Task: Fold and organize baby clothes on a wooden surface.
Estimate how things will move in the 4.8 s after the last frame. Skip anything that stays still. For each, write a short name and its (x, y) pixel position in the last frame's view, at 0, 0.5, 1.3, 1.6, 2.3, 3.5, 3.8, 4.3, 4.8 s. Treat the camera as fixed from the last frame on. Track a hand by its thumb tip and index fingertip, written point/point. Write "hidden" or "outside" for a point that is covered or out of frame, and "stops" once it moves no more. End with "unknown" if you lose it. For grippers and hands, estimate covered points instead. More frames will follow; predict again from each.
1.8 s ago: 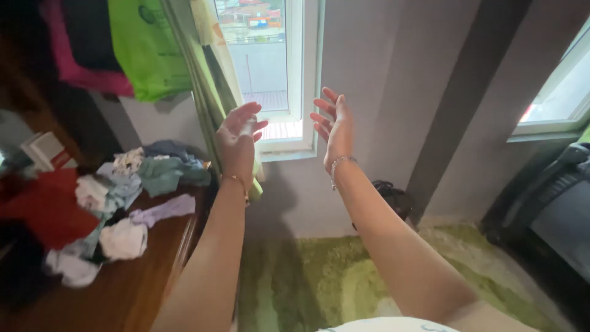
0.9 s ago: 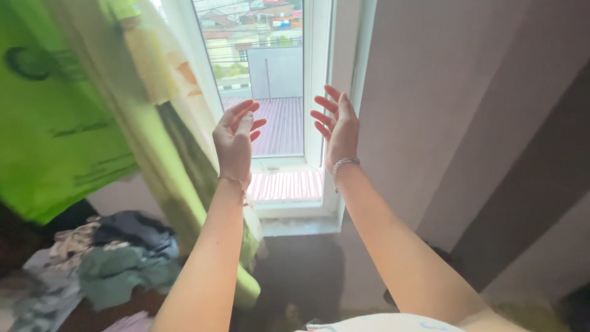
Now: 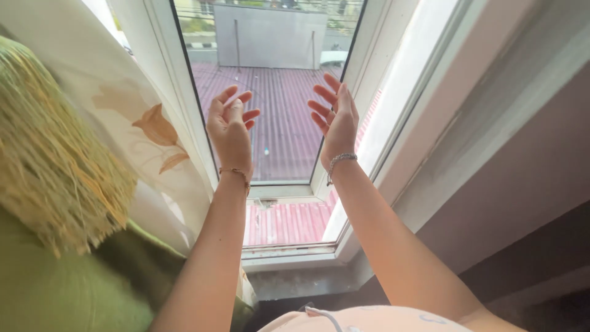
left hand: (236, 102)/(237, 88) (231, 112)/(230, 97) (228, 105)/(235, 90) (225, 116)/(232, 100) unknown
right hand: (346, 87)/(324, 77) (345, 98)/(325, 90) (338, 98)/(319, 87) (318, 99)/(298, 82) outside unknown

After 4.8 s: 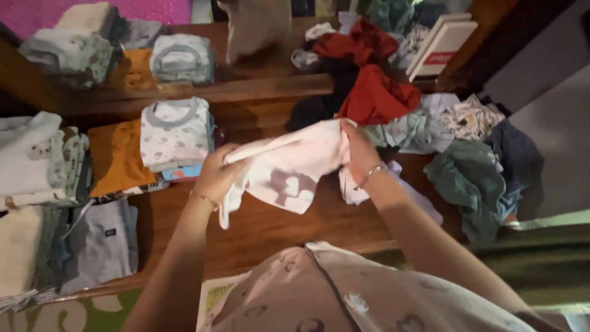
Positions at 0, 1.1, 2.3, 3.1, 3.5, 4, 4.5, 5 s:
white baby shirt with bear print: (288, 166) (266, 170) (252, 206) (275, 176) (277, 195) (275, 184) (271, 179) (265, 178)
left hand: (249, 160)/(247, 155) (227, 196)/(226, 187) (262, 197)/(276, 160) (251, 222)/(242, 210) (233, 232)/(219, 233) (216, 205)/(226, 205) (217, 183)/(218, 174) (215, 217)/(217, 209)
right hand: (343, 122)/(336, 122) (306, 139)/(317, 122) (286, 199)/(287, 186) (323, 210)/(323, 199) (323, 211)/(334, 202) (333, 176)/(332, 174) (315, 173)/(313, 161) (325, 203)/(329, 197)

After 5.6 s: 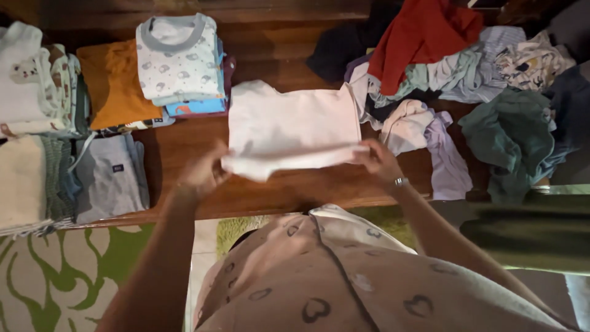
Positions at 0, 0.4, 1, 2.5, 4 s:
white baby shirt with bear print: (293, 127) (295, 130) (281, 56) (293, 149) (297, 160)
left hand: (224, 150)/(228, 150) (240, 162)/(233, 156) (192, 45)/(170, 25) (238, 155)/(247, 142) (272, 159)/(262, 138)
right hand: (357, 155)/(357, 146) (352, 153)/(361, 140) (404, 17)/(401, 8) (356, 139)/(342, 136) (315, 167)/(318, 145)

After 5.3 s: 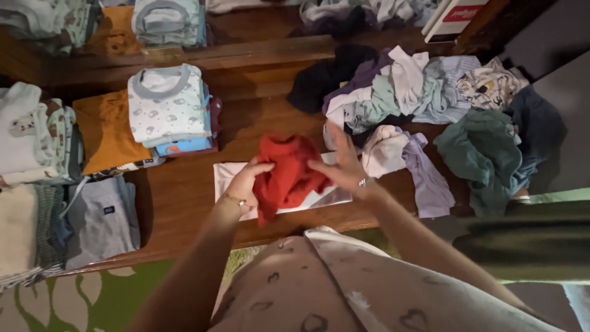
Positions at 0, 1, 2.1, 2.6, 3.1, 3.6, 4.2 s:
red baby shorts: (288, 173) (285, 69) (287, 50) (303, 35) (300, 35) (304, 62) (280, 66)
left hand: (268, 162)/(274, 149) (224, 35)/(219, 15) (234, 3)/outside outside outside (304, 8)/outside (264, 25)/outside
right hand: (313, 161)/(325, 129) (352, 6)/outside outside outside outside outside (297, 28)/outside

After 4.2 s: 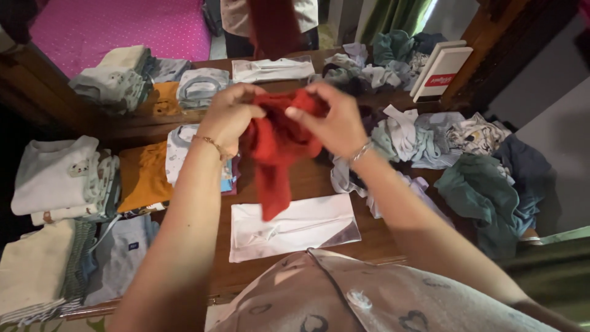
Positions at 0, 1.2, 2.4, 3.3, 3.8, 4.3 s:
red baby shorts: (278, 138) (282, 208) (286, 245) (265, 243) (259, 256) (253, 255)
left hand: (265, 112)/(269, 96) (231, 200)/(242, 192) (306, 252)/(302, 238) (263, 250)/(253, 229) (251, 259)/(237, 255) (243, 254)/(240, 253)
right hand: (289, 114)/(301, 95) (321, 182)/(319, 184) (315, 229)/(311, 220) (259, 264)/(258, 224) (265, 256)/(276, 252) (267, 250)/(266, 241)

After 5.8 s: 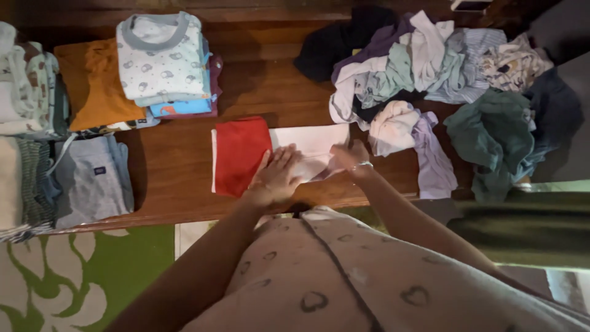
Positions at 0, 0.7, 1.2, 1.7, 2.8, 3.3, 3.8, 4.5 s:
white baby shirt with bear print: (297, 154) (244, 147) (253, 148) (242, 135) (269, 153) (249, 172) (185, 179) (46, 214)
red baby shorts: (242, 155) (240, 184) (252, 122) (222, 114) (235, 138) (214, 157) (148, 170) (29, 201)
left hand: (297, 177)/(300, 151) (233, 152)/(237, 141) (239, 153)/(229, 127) (239, 145)/(235, 136) (262, 158)/(251, 130) (242, 171)/(244, 165) (166, 189)/(176, 169) (25, 216)/(56, 199)
right hand: (333, 149)/(347, 147) (247, 157)/(254, 128) (253, 164)/(258, 129) (248, 147)/(249, 132) (271, 149)/(278, 122) (292, 191)/(254, 171) (215, 157)/(208, 160) (83, 194)/(87, 183)

